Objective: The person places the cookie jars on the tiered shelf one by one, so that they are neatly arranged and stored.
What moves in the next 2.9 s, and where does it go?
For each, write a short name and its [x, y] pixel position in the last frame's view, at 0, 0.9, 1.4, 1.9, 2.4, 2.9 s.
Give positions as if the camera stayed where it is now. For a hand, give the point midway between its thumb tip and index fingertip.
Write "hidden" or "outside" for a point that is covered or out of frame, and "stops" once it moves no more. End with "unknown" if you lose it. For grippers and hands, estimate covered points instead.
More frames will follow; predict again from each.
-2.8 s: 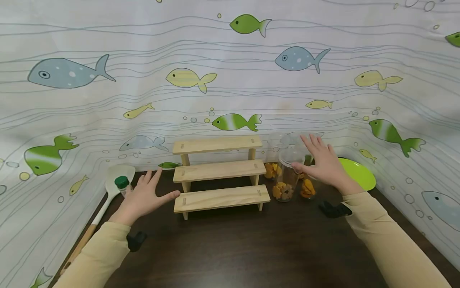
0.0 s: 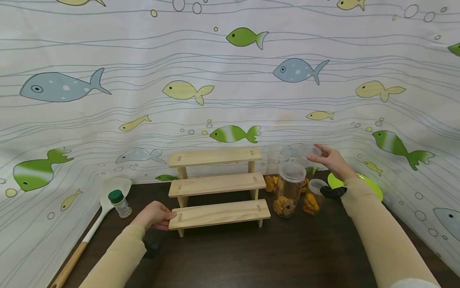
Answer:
tall clear jar with heart cookie: [305, 162] [314, 159] [316, 146] [311, 132] [287, 123] [261, 120]
right hand: [310, 150] [320, 139] [327, 120] [332, 102] [310, 91] [283, 89]

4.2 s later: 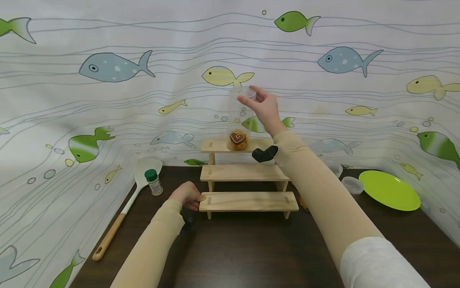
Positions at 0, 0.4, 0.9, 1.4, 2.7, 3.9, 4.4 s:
right hand: [241, 89] [235, 89] [241, 91] [264, 91] [348, 118] [325, 145] [319, 145]

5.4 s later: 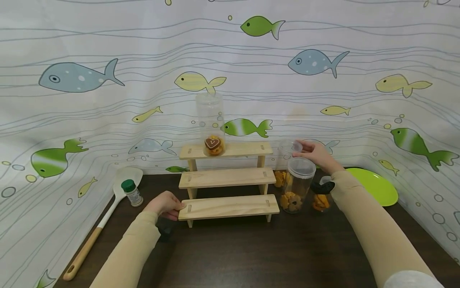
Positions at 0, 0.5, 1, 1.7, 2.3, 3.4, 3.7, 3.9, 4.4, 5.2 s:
tall clear jar with yellow cookies: [285, 163] [291, 160] [298, 151] [301, 131] [289, 119] [250, 121] stops
right hand: [293, 147] [299, 144] [309, 131] [313, 108] [300, 93] [256, 94] [253, 95] [251, 95] [254, 95] [270, 107]

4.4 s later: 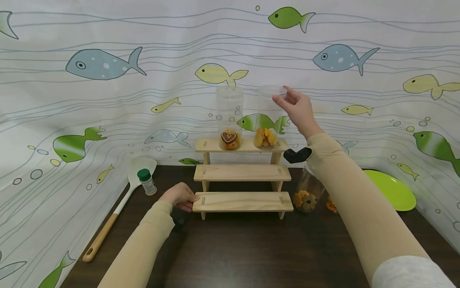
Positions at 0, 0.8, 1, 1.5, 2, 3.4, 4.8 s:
tall clear jar with round cookies: [309, 189] [309, 189] [309, 189] [309, 189] [309, 189] [309, 189] [316, 183]
right hand: [276, 90] [293, 104] [301, 109] [313, 131] [322, 150] [322, 166] [324, 164]

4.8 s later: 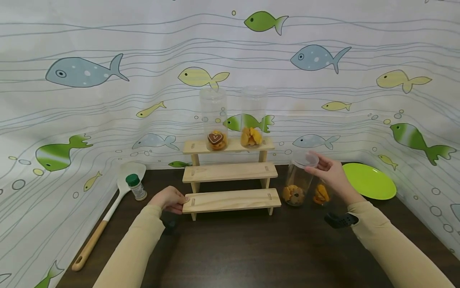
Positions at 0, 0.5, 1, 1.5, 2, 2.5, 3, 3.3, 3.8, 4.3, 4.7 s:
tall clear jar with round cookies: [299, 178] [306, 170] [307, 164] [299, 155] [277, 155] [251, 153] [235, 151] [226, 150] [220, 150] [218, 149] [216, 149]
right hand: [307, 160] [316, 150] [318, 141] [310, 132] [285, 130] [256, 128] [238, 127] [227, 126] [221, 125] [218, 124] [215, 124]

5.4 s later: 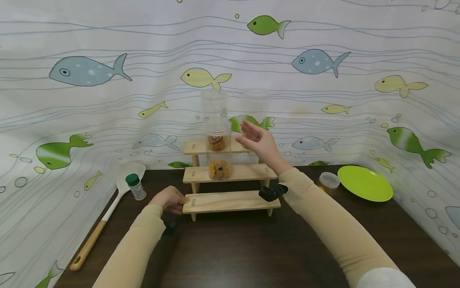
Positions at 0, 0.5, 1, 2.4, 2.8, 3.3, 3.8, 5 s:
small clear jar with orange cookies: [326, 185] [326, 185] [326, 185] [326, 185] [329, 191] [329, 190] [327, 187] [300, 162]
right hand: [237, 128] [254, 136] [294, 145] [330, 175] [332, 179] [333, 178] [330, 174] [299, 147]

